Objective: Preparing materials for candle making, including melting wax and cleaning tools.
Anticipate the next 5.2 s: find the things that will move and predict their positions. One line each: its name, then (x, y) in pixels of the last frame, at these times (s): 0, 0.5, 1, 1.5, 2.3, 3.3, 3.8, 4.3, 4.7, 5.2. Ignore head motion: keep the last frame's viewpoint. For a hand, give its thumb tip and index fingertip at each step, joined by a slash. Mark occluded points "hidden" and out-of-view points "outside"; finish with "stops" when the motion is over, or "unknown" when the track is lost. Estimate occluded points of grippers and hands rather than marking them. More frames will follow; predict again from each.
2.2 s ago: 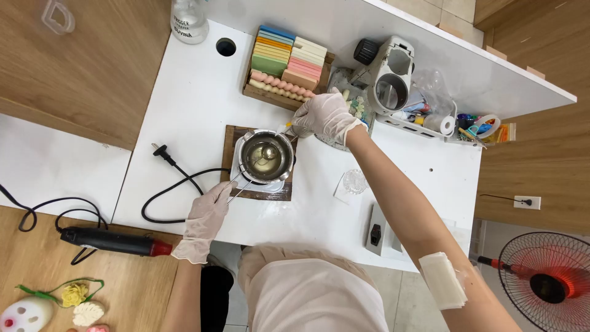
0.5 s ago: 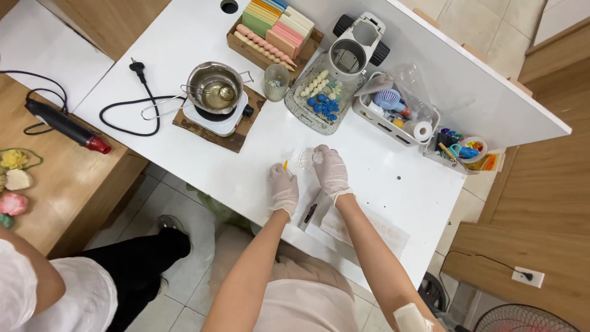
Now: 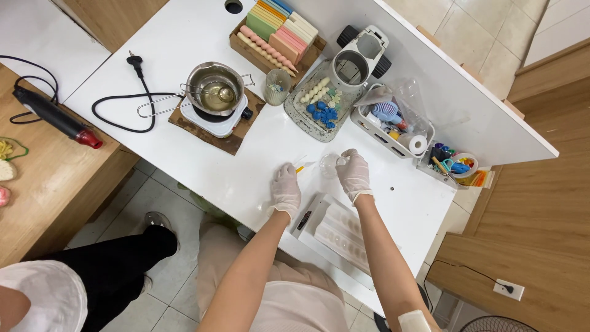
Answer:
yellow-handled sculpting tool: (300, 169) (252, 169) (174, 174) (148, 128) (158, 130) (162, 141) (163, 145) (167, 143) stops
white paper tissue: (312, 172) (273, 166) (250, 131) (224, 145) (201, 145) (215, 149) (201, 147) (183, 142) (223, 151) (235, 149)
left hand: (294, 180)/(292, 171) (267, 179)/(258, 179) (187, 178)/(182, 178) (155, 130)/(153, 116) (159, 135)/(163, 120) (164, 142)/(169, 136) (166, 144)/(168, 142) (166, 149)/(171, 133) (171, 140)/(174, 128) (171, 144)/(173, 133)
right hand: (339, 162)/(345, 156) (282, 178)/(292, 169) (251, 136)/(253, 129) (225, 154)/(224, 140) (216, 157)/(205, 138) (219, 158)/(218, 143) (206, 159)/(202, 141) (190, 152)/(181, 134) (229, 161)/(223, 144) (234, 160)/(233, 146)

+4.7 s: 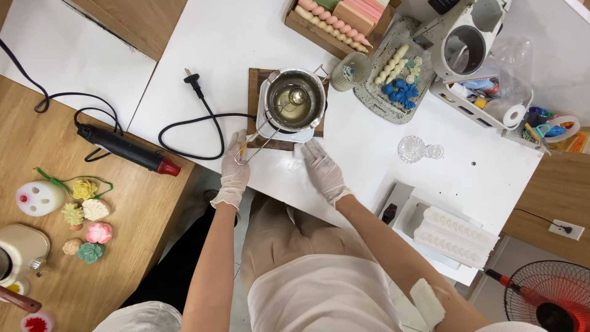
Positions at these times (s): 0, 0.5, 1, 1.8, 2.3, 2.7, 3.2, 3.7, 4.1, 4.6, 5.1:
white paper tissue: (301, 150) (312, 145) (313, 145) (333, 155) (364, 167) (358, 162) (367, 165) (358, 167) (354, 174) (335, 124) (324, 169)
right hand: (309, 161)/(302, 144) (314, 159)/(310, 143) (308, 161)/(311, 142) (344, 154)/(340, 146) (390, 156)/(360, 147) (365, 169)/(355, 154) (368, 169)/(361, 152) (358, 167)/(351, 157) (368, 158)/(347, 165) (335, 129)/(332, 122) (331, 183)/(322, 172)

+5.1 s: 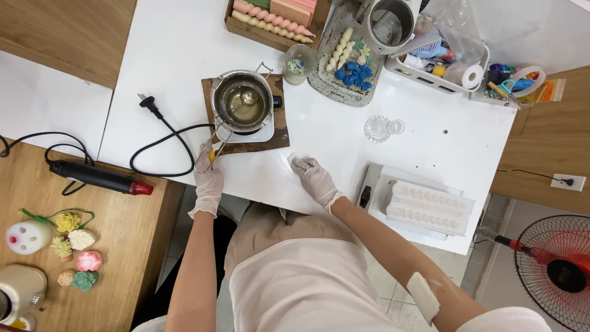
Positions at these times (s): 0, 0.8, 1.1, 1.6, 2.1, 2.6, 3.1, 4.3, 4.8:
yellow-handled sculpting tool: (212, 156) (212, 154) (213, 155) (215, 154) (215, 154) (217, 152) (216, 154) (227, 174) (219, 167)
white paper tissue: (294, 161) (288, 150) (282, 128) (283, 142) (287, 149) (278, 147) (285, 121) (302, 108) (292, 141)
left hand: (214, 159)/(211, 144) (211, 157)/(207, 141) (213, 156)/(208, 141) (214, 158)/(211, 144) (214, 158)/(208, 141) (217, 156)/(213, 141) (217, 156)/(210, 142) (234, 167)/(232, 168) (229, 159)/(227, 156)
right hand: (303, 174)/(292, 165) (293, 158)/(288, 143) (286, 134)/(275, 119) (286, 156)/(274, 143) (288, 160)/(281, 143) (280, 161)/(273, 146) (292, 137)/(282, 116) (305, 108)/(302, 103) (293, 147)/(284, 139)

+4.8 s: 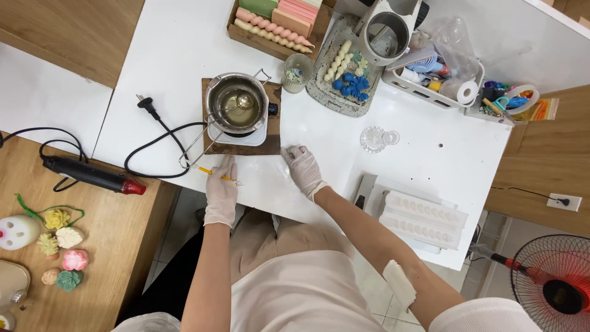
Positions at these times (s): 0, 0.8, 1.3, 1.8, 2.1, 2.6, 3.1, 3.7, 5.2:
yellow-handled sculpting tool: (214, 174) (187, 160) (181, 156) (180, 160) (173, 173) (164, 208) (76, 244) hidden (255, 160)
white paper tissue: (288, 152) (284, 163) (214, 217) (206, 224) (306, 165) (271, 167) (235, 180) (217, 208) (293, 160)
left hand: (224, 167)/(223, 164) (205, 165)/(195, 151) (200, 169)/(195, 160) (195, 166)/(192, 153) (190, 175)/(189, 168) (182, 205)/(174, 205) (114, 220)/(104, 231) outside/(0, 278) (286, 166)/(270, 177)
right hand: (289, 158)/(280, 150) (285, 171)/(284, 154) (233, 216)/(211, 216) (225, 223)/(212, 215) (305, 167)/(307, 162) (275, 182)/(272, 163) (236, 197)/(230, 178) (225, 211)/(210, 204) (309, 168)/(309, 147)

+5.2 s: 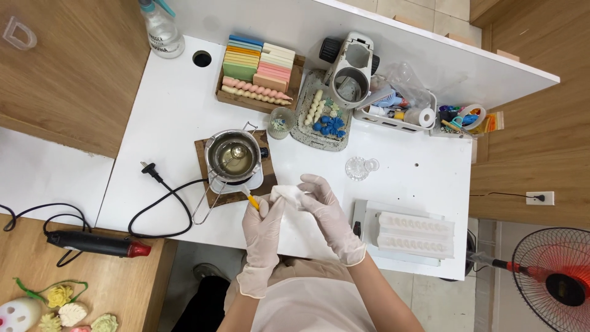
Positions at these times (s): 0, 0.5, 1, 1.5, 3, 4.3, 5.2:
yellow-handled sculpting tool: (253, 201) (264, 200) (259, 203) (244, 208) (248, 228) (225, 221) (224, 212)
white paper tissue: (287, 196) (300, 205) (295, 212) (291, 216) (291, 225) (261, 181) (262, 181)
left hand: (282, 202)/(268, 214) (288, 210)/(272, 219) (290, 218)/(282, 218) (273, 215)/(260, 221) (273, 227)/(273, 223) (230, 223)/(219, 223) (219, 223)/(211, 213)
right hand: (302, 201)/(299, 182) (315, 190)/(312, 186) (299, 202)/(293, 189) (302, 207)/(295, 201) (288, 238)/(290, 230) (269, 187)/(259, 180) (266, 189)/(261, 184)

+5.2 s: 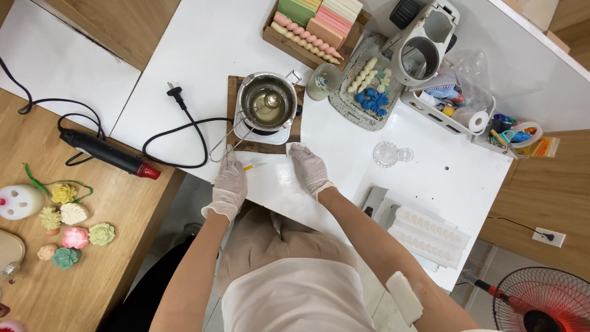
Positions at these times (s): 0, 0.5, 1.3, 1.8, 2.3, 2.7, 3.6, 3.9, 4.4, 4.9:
white paper tissue: (292, 148) (301, 164) (309, 149) (307, 170) (325, 138) (319, 169) (309, 147) (299, 172) (302, 166) (282, 203)
right hand: (295, 157)/(291, 150) (304, 164)/(305, 159) (308, 155)/(309, 145) (313, 178)/(308, 173) (321, 138)/(324, 140) (315, 171)/(322, 166) (308, 151)/(306, 145) (299, 175)/(296, 169) (301, 172)/(298, 164) (281, 210)/(277, 205)

